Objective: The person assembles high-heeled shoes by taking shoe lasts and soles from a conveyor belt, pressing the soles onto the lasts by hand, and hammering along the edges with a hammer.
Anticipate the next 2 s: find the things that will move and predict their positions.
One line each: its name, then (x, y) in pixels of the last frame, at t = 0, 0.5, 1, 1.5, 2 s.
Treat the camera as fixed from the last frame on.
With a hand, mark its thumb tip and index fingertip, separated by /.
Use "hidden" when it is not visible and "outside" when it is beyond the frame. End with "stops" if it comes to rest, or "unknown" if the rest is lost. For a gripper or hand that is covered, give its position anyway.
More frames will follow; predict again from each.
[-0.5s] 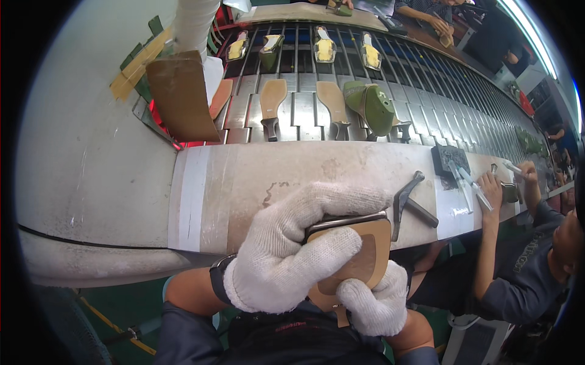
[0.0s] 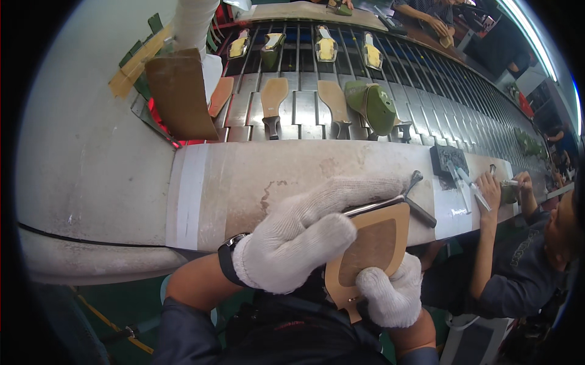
shoe on green last with tan sole: (366, 254) (331, 271) (361, 209) (363, 201) (273, 235)
left hand: (353, 236)/(385, 175) (336, 241)/(342, 215) (321, 105)/(376, 121) (347, 179)/(371, 120) (254, 167)/(278, 158)
right hand: (356, 267)/(343, 272) (315, 288)/(313, 288) (369, 219)/(344, 216) (370, 213)/(350, 203) (290, 263)/(302, 270)

